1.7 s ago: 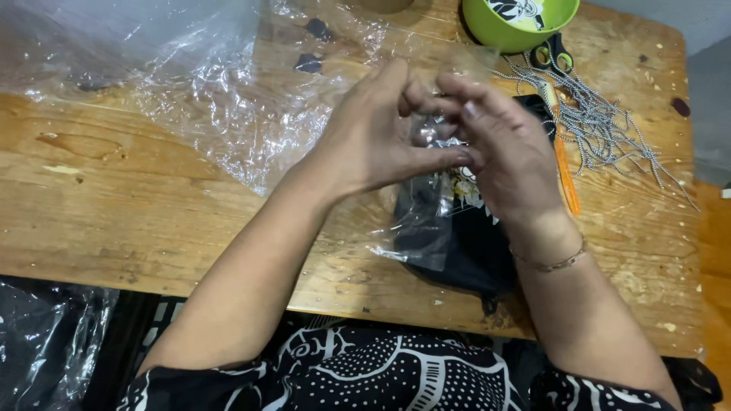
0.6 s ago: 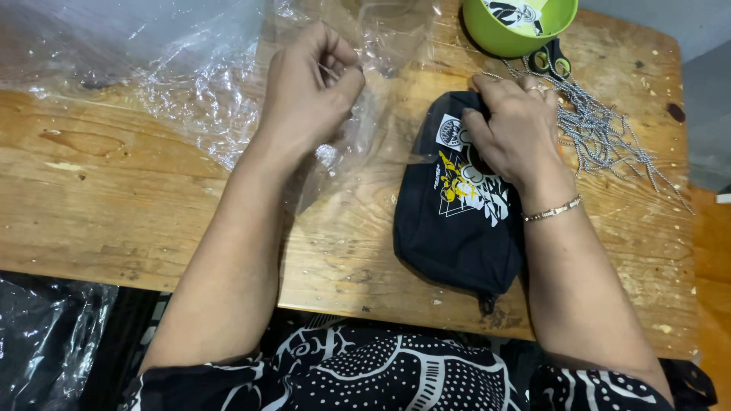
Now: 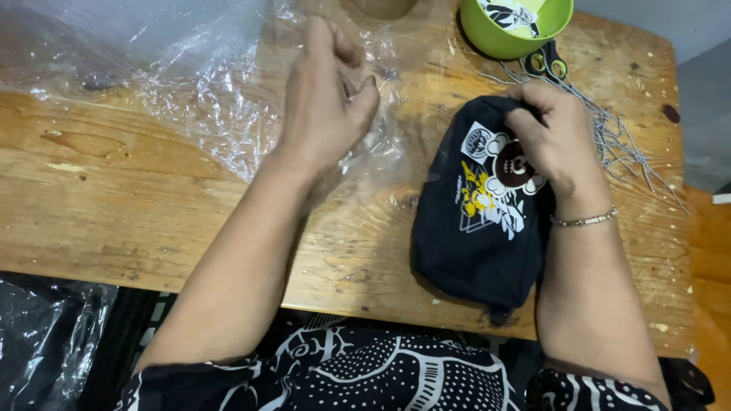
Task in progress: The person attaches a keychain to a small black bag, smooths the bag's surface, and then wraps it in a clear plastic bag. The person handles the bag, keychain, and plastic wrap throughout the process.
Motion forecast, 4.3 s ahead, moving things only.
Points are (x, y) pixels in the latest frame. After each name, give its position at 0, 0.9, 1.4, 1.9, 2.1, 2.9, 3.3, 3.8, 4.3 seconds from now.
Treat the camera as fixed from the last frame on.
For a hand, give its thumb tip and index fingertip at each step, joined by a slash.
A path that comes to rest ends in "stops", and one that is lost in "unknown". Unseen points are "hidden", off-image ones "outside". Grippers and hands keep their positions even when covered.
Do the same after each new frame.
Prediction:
black printed pouch with skull tag: (482, 205) (488, 219) (478, 221) (469, 226) (468, 226) (470, 226) (472, 228) (468, 218) (461, 219)
left hand: (365, 84)/(353, 58) (425, 156)/(414, 112) (425, 135)/(427, 130) (419, 139)/(445, 93) (422, 144)/(451, 92) (408, 137)/(413, 82) (407, 157)/(428, 85) (410, 121)/(398, 136) (405, 172)/(445, 116)
right hand: (513, 117)/(496, 109) (511, 121)/(486, 116) (491, 123)/(471, 118) (468, 135)/(446, 122) (467, 134)/(434, 111) (474, 131)/(454, 118) (466, 134)/(436, 108) (475, 122)/(465, 113) (456, 129)/(453, 83)

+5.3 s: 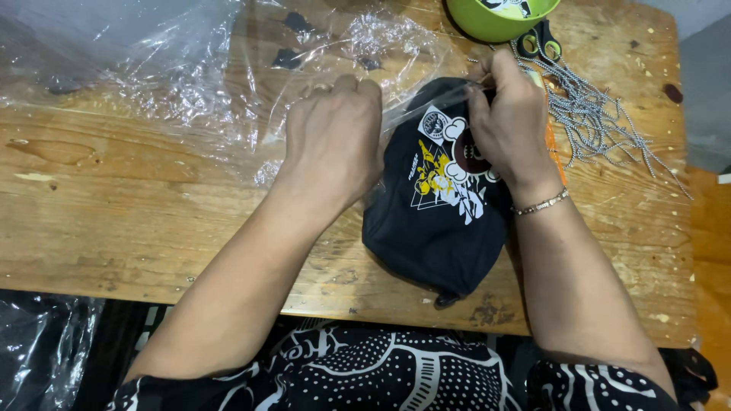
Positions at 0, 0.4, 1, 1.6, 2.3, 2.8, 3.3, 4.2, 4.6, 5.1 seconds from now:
black printed pouch with skull tag: (440, 188) (437, 183) (440, 184) (442, 171) (446, 156) (429, 120) (418, 95) (426, 92) (424, 106) (407, 130)
clear plastic bag: (360, 80) (366, 71) (369, 75) (353, 75) (348, 72) (328, 60) (314, 61) (315, 67) (323, 63) (309, 74)
left hand: (366, 135)/(362, 116) (381, 124)/(363, 114) (373, 131)/(362, 120) (379, 126)/(360, 121) (374, 124)/(352, 104) (332, 122)/(329, 91) (327, 149)/(329, 131) (356, 159)/(366, 174) (385, 124)/(362, 121) (438, 156)/(419, 93)
right hand: (471, 89)/(478, 78) (482, 81)/(485, 75) (476, 92)/(479, 94) (395, 251)/(433, 209) (422, 260)/(419, 235) (431, 207)/(423, 184) (427, 169)/(424, 146) (398, 172)/(380, 139) (463, 122)/(459, 122) (472, 129)/(492, 99)

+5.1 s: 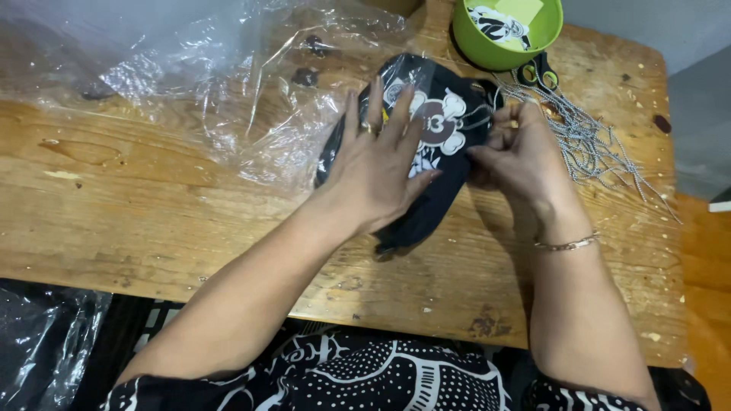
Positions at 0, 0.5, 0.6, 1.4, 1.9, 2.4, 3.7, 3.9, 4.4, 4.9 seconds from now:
black printed pouch with skull tag: (413, 146) (404, 154) (402, 159) (394, 161) (384, 174) (399, 150) (393, 156) (394, 156) stops
clear plastic bag: (326, 91) (329, 95) (340, 101) (349, 88) (366, 88) (392, 60) (375, 65) (373, 67) (377, 68) (379, 68)
left hand: (442, 171)/(426, 113) (369, 185)/(324, 199) (362, 189)/(312, 197) (323, 183)/(262, 145) (310, 171)/(290, 139) (336, 125)/(331, 100) (312, 118)/(297, 110) (332, 131)/(302, 110) (343, 137)/(309, 110) (342, 137)/(309, 110)
right hand: (474, 148)/(493, 121) (472, 116)/(483, 87) (473, 129)/(487, 115) (437, 91)/(434, 81) (462, 120)/(460, 117) (490, 140)/(492, 132) (465, 151)/(472, 119) (458, 151)/(476, 114) (446, 143)/(470, 114) (441, 142)/(469, 114)

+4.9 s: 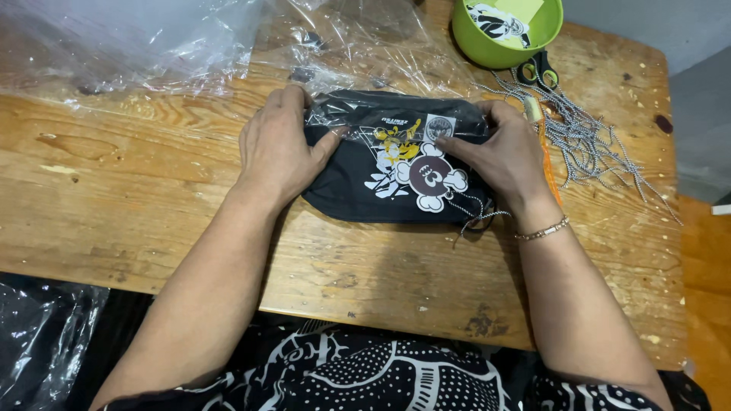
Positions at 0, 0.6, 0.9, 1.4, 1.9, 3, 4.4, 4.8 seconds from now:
black printed pouch with skull tag: (396, 156) (396, 156) (394, 156) (393, 154) (394, 141) (391, 141) stops
left hand: (339, 134)/(307, 108) (333, 132)/(306, 105) (310, 123)/(299, 117) (302, 123)/(309, 120) (305, 143)/(302, 131) (321, 128)/(316, 124) (296, 135)/(304, 106) (281, 146)/(291, 112)
right hand: (438, 141)/(467, 112) (450, 133)/(472, 115) (465, 151)/(495, 99) (439, 226)/(462, 117) (442, 192)/(475, 104) (462, 140)/(474, 120) stops

